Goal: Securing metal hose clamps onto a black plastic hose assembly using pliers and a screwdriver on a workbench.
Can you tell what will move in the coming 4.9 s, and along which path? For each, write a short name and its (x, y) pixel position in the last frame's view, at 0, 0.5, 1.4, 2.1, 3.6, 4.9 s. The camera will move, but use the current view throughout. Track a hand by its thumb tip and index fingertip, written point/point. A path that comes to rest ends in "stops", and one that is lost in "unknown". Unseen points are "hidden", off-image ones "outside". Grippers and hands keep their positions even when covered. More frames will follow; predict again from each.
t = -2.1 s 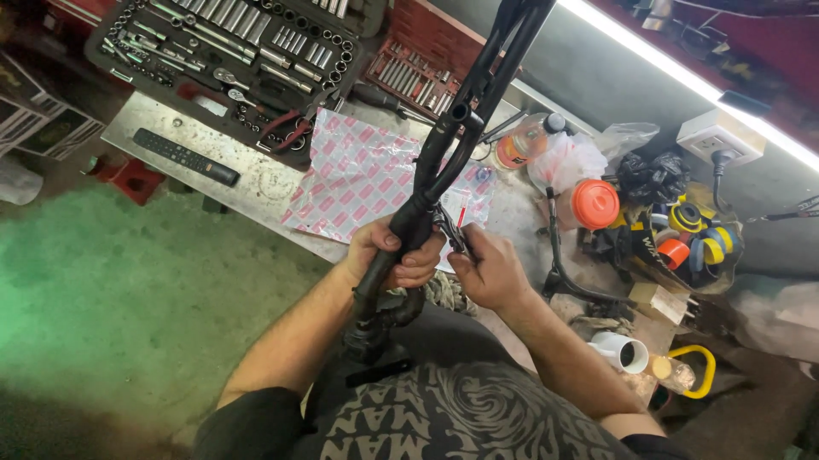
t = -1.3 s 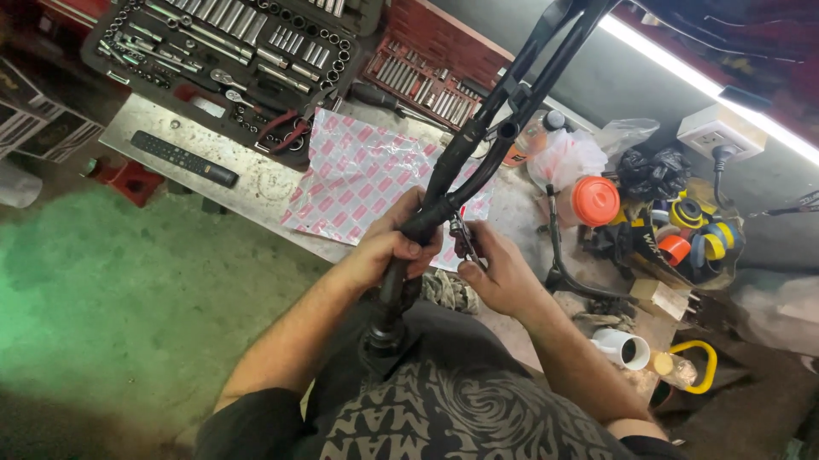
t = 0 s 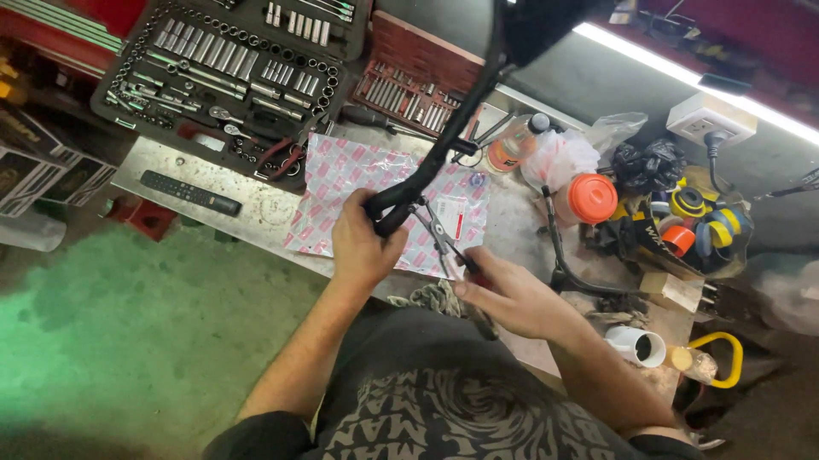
black hose and pipe assembly: (438, 156) (381, 161) (477, 147) (480, 145) (501, 146) (494, 147)
red-handled hose clamp pliers: (447, 248) (457, 268) (463, 145) (420, 142) (410, 229) (414, 229)
left hand: (398, 226)/(368, 193) (418, 241)/(393, 210) (448, 236)/(472, 216) (418, 162)/(424, 170) (401, 242)/(403, 223) (419, 254)/(410, 225)
right hand: (457, 287)/(464, 269) (471, 289)/(443, 277) (459, 178)/(446, 161) (451, 172)/(449, 177) (470, 199)/(477, 182) (467, 206)/(477, 180)

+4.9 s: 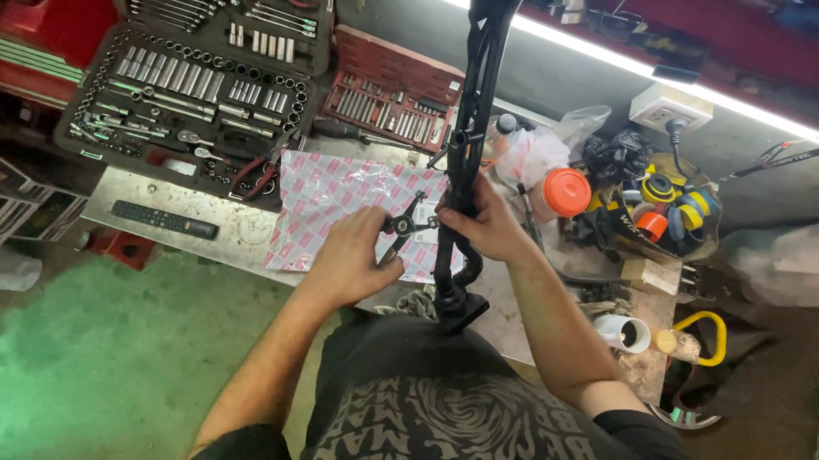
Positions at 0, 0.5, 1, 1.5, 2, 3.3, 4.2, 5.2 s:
black hose and pipe assembly: (465, 151) (450, 153) (448, 152) (429, 135) (367, 164) (379, 240) (378, 226) (386, 230)
red-handled hose clamp pliers: (393, 238) (394, 234) (388, 221) (382, 206) (344, 233) (373, 302) (376, 296) (381, 293)
left hand: (400, 263)/(389, 234) (396, 263)/(388, 229) (382, 243)/(376, 216) (378, 221)/(366, 207) (344, 245)/(329, 239) (378, 312)/(363, 321) (377, 311)/(361, 308) (389, 303)/(375, 308)
right hand: (444, 211)/(451, 184) (430, 228)/(435, 188) (432, 223)/(438, 171) (420, 210)/(433, 158) (379, 241)/(380, 178) (395, 290)/(389, 261) (403, 282)/(393, 248) (412, 279)/(399, 252)

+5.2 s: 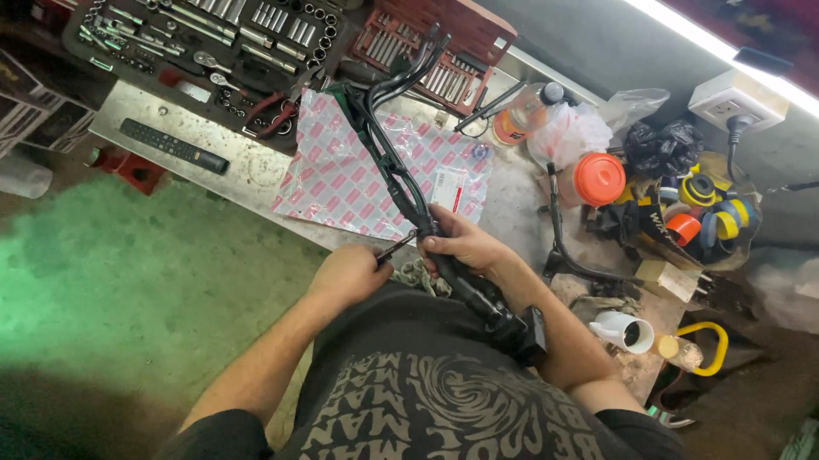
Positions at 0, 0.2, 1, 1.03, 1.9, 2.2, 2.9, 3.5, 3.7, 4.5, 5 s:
left hand: (394, 266)/(378, 269) (396, 266)/(380, 270) (406, 265)/(384, 275) (406, 265)/(383, 275) (405, 262)/(387, 272) (417, 265)/(399, 278) (407, 262)/(391, 265) (399, 264)/(383, 262) (401, 268)/(385, 267) (397, 269)/(382, 270) (399, 268)/(387, 263)
right hand: (422, 245)/(412, 215) (418, 245)/(411, 217) (419, 245)/(412, 214) (419, 245)/(412, 215) (422, 245)/(420, 211) (423, 245)/(416, 208) (442, 246)/(421, 214) (442, 255)/(418, 218) (440, 255)/(417, 221) (430, 258)/(413, 221) (435, 254)/(417, 218)

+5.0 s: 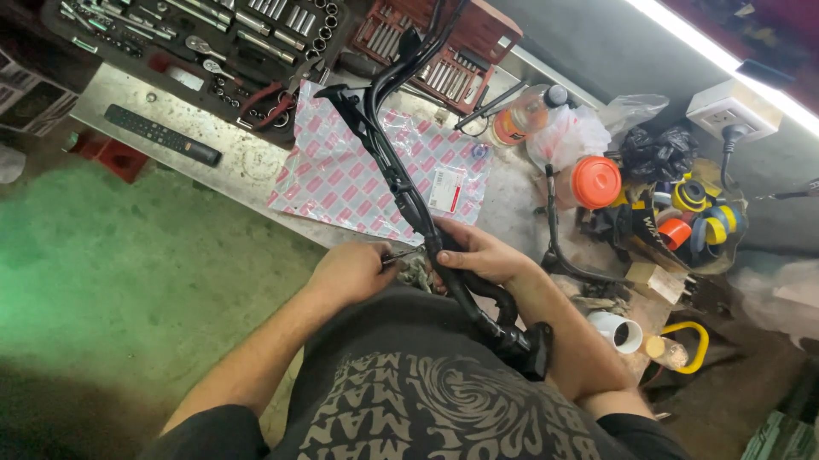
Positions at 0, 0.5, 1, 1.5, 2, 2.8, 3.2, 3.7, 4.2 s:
black hose and pipe assembly: (402, 189) (430, 154) (474, 153) (531, 181) (528, 193) (390, 127) (335, 107) (382, 119) (393, 112)
red-handled hose clamp pliers: (390, 259) (398, 219) (394, 213) (380, 238) (397, 213) (380, 210) (367, 207) stops
left hand: (399, 269)/(385, 263) (389, 232)/(382, 221) (384, 208)/(380, 200) (395, 261)/(364, 234) (405, 222)/(384, 207) (387, 235)/(402, 215) (350, 197)/(366, 175) (360, 226)/(370, 213) (372, 212)/(363, 218)
right hand: (437, 256)/(418, 219) (444, 179)/(417, 180) (447, 189)/(417, 181) (498, 208)/(454, 204) (438, 238)/(448, 220) (359, 192)/(360, 161) (397, 149)/(392, 128) (437, 57)/(372, 92) (430, 68)/(381, 97)

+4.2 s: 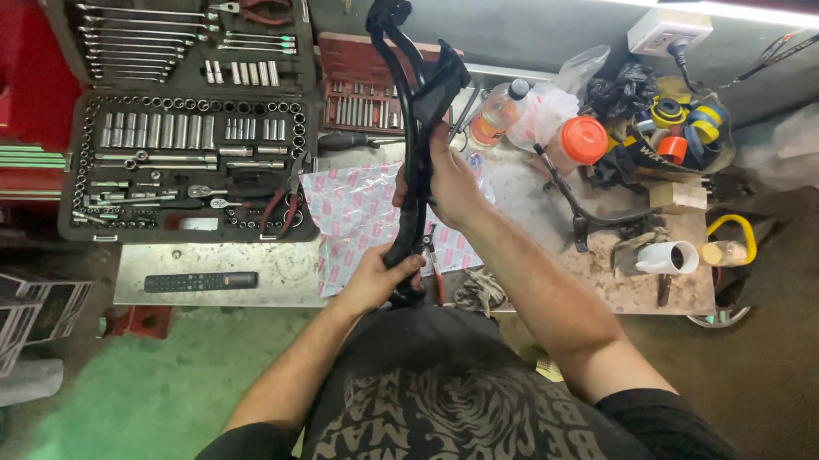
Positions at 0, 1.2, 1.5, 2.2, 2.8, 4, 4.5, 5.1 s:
black hose and pipe assembly: (417, 172) (374, 172) (373, 174) (454, 168) (446, 169) (444, 178) (447, 180) (438, 180)
red-handled hose clamp pliers: (430, 259) (431, 270) (473, 245) (516, 221) (520, 272) (523, 225) (516, 232) (511, 230)
left hand: (432, 261)/(424, 269) (386, 227)/(413, 205) (391, 223)/(418, 206) (469, 212)/(485, 201) (453, 195)/(485, 190) (450, 202)/(481, 193) (465, 211)/(481, 191) (462, 213)/(474, 200)
right hand: (442, 126)/(407, 166) (426, 270)/(437, 268) (482, 249)/(461, 253) (536, 213)/(541, 239) (549, 251)/(579, 285) (533, 244)/(546, 242) (528, 252)/(541, 248) (530, 248)/(539, 241)

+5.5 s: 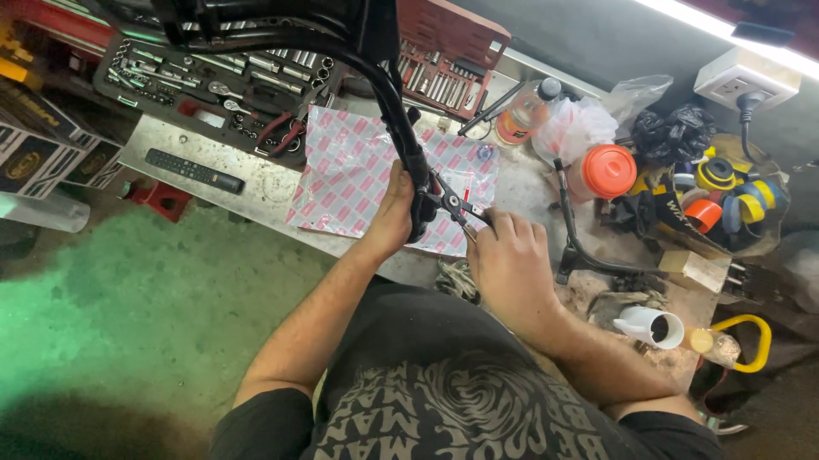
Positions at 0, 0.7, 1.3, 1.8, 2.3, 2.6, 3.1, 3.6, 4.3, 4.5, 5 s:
black hose and pipe assembly: (401, 132) (395, 162) (395, 156) (389, 144) (393, 141) (406, 139) (400, 152) (422, 139) (403, 154) (405, 142) (395, 131)
red-handled hose clamp pliers: (470, 220) (451, 264) (452, 270) (438, 267) (444, 266) (447, 262) (437, 266) (440, 255) (442, 266) (445, 260) (434, 246)
left hand: (412, 176)/(431, 168) (438, 227)/(433, 204) (439, 229)/(439, 199) (384, 176)/(437, 198) (386, 174)/(443, 190) (427, 243)/(428, 191) (429, 229)/(419, 219) (430, 206)/(421, 200) (427, 214)/(420, 200) (438, 195)/(425, 183) (419, 187)/(412, 168)
right hand: (470, 241)/(485, 241) (439, 297)/(459, 266) (475, 294)/(435, 305) (474, 320)/(405, 284) (456, 288)/(428, 293) (454, 274)/(441, 298) (445, 272)/(448, 309) (445, 266)/(443, 297) (449, 285)/(460, 308) (450, 278)/(460, 301) (441, 262)/(449, 285)

